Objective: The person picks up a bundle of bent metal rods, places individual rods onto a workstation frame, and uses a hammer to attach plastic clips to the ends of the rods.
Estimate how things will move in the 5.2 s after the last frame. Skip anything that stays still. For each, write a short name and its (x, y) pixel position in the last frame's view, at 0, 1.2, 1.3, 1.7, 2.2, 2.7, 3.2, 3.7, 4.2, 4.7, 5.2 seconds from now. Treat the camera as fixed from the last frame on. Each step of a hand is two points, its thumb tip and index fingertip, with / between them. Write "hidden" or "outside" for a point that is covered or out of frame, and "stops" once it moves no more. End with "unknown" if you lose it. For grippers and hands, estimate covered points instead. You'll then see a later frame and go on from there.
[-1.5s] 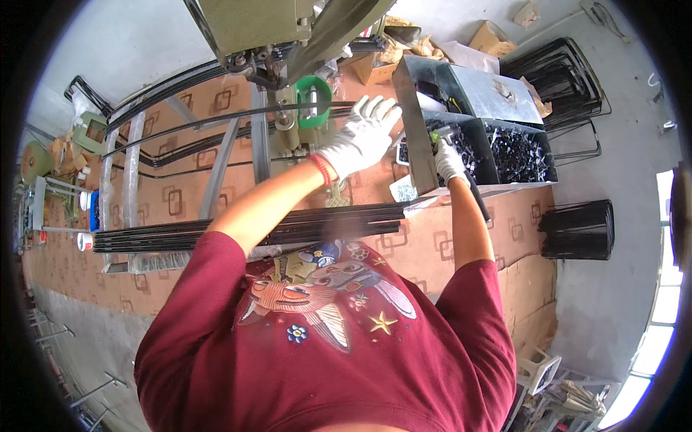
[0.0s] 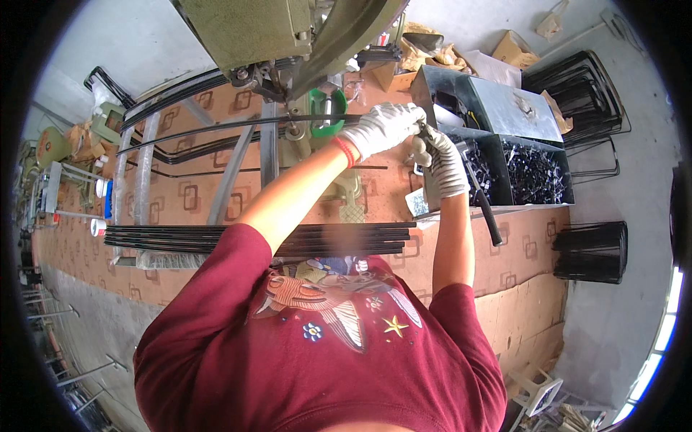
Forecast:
long black metal rod: (270, 119) (270, 121) (274, 119) (276, 120) (275, 122) (275, 122) (272, 120) (271, 121) (271, 121) (255, 127) (266, 123)
mallet with yellow tip and black handle: (479, 192) (479, 192) (479, 192) (476, 197) (467, 193) (465, 193) (468, 191) (464, 190) stops
left hand: (416, 129)/(418, 122) (414, 124)/(412, 115) (420, 125)/(415, 116) (423, 126)/(413, 119) (422, 126)/(413, 118) (420, 123)/(413, 113) (413, 124)/(403, 121) (403, 124)/(399, 118) (423, 124)/(410, 118) (419, 125)/(405, 120) (421, 130)/(417, 109)
right hand: (430, 132)/(418, 131) (423, 125)/(422, 119) (422, 126)/(421, 119) (466, 191)/(473, 187) (476, 192)/(467, 177) (473, 193)/(468, 178) (463, 186)/(462, 174) (471, 184)/(466, 169) (479, 177)/(477, 180) (506, 145)/(505, 146) (544, 150)/(543, 155)

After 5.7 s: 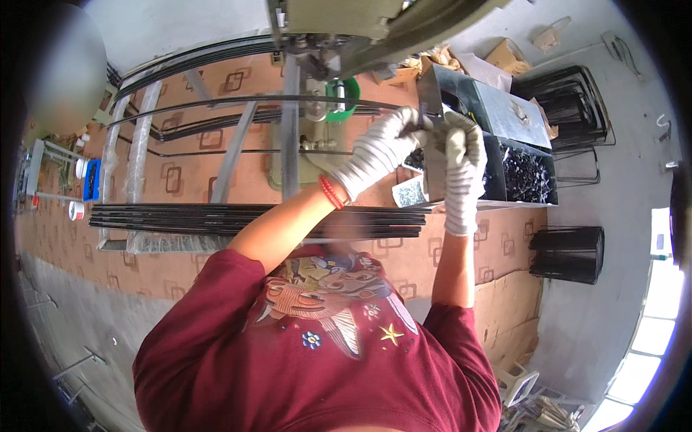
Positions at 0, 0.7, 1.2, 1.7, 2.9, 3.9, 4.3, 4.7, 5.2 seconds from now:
long black metal rod: (279, 97) (279, 97) (271, 95) (271, 95) (275, 87) (237, 45) hidden hidden hidden
long black metal rod: hidden hidden hidden hidden hidden hidden (240, 201) (251, 190) (239, 99)
small black bracket: (428, 124) (335, 138) (348, 106) (345, 106) (345, 103) hidden hidden hidden hidden
left hand: (426, 139)/(428, 129) (318, 108)/(327, 115) (307, 95)/(308, 89) (307, 97)/(307, 95) (261, 93)/(262, 87) (253, 60)/(251, 53) (217, 142)/(222, 137) (193, 189)/(193, 186) (191, 104)/(189, 101)
right hand: (446, 132)/(446, 119) (337, 147)/(339, 126) (347, 113)/(346, 102) (348, 119)/(347, 107) (355, 112)/(353, 110) (373, 82)/(374, 78) (362, 190)/(364, 182) (381, 189)/(382, 184) (389, 116)/(394, 111)

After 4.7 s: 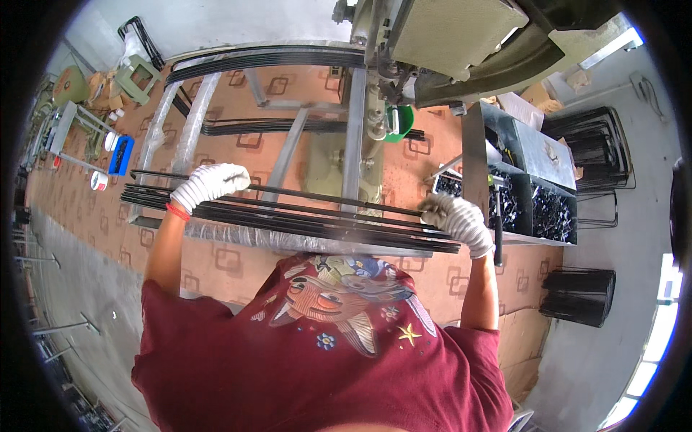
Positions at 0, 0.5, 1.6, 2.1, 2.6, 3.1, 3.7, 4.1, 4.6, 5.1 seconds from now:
long black metal rod: (303, 194) (303, 104) (319, 97) (320, 103) (322, 105) (338, 108) stops
small black plastic clip: hidden hidden hidden hidden hidden hidden hidden (503, 177) (484, 160) (479, 150)
left hand: (246, 183)/(245, 180) (258, 100)/(255, 96) (275, 94)/(272, 93) (328, 103)/(324, 101) (328, 106)/(326, 105) (436, 182)/(447, 167) (470, 160)/(476, 143) (500, 183)/(509, 170) (481, 167)/(486, 157) (463, 150)/(466, 140)
right hand: (427, 212)/(428, 208) (442, 146)/(446, 142) (447, 131)/(451, 128) (446, 133)/(450, 132) (443, 141)/(446, 137) (487, 194)/(485, 189) (503, 185)/(504, 186) (513, 183)/(505, 178) (477, 173)/(483, 163) (481, 153)/(480, 147)

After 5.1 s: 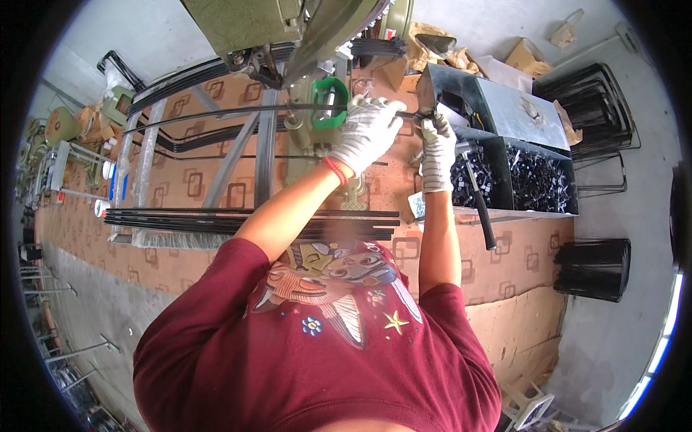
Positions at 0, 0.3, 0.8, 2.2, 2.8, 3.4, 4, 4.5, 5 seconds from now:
mallet with yellow tip and black handle: (477, 195) (477, 195) (476, 193) (453, 193) (468, 193) (462, 191) (451, 190) (453, 190) (444, 189)
left hand: (396, 118)/(399, 106) (408, 118)/(407, 111) (418, 121)/(412, 115) (426, 120)/(412, 116) (428, 118)/(414, 115) (403, 113)/(395, 109) (395, 113)/(389, 111) stops
right hand: (424, 118)/(423, 111) (421, 118)/(420, 111) (471, 192)/(475, 192) (463, 188)/(455, 174) (478, 186)/(471, 173) (470, 186)/(465, 171) (457, 179)/(450, 166) (455, 180)/(452, 169) (443, 184)/(440, 169)

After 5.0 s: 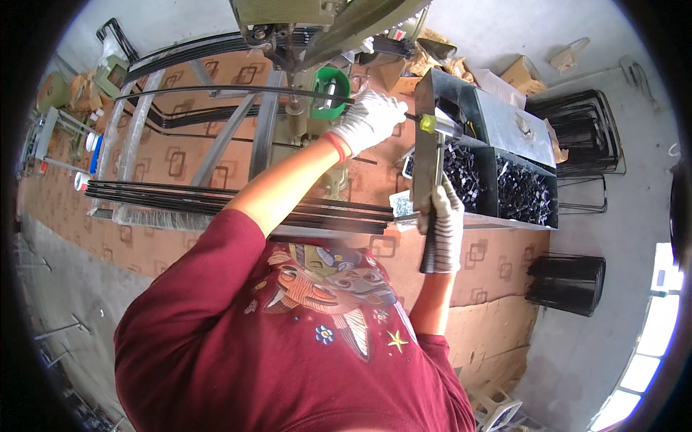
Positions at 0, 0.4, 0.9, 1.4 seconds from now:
long black metal rod: (270, 89) (276, 90) (290, 89) (287, 90)
mallet with yellow tip and black handle: (438, 192) (456, 198) (447, 201) (447, 201)
left hand: (396, 114)/(392, 111) (416, 125)/(407, 112) stops
right hand: (440, 187)/(436, 172) (457, 191)/(455, 183) (493, 184)/(492, 177) (488, 184)/(492, 186)

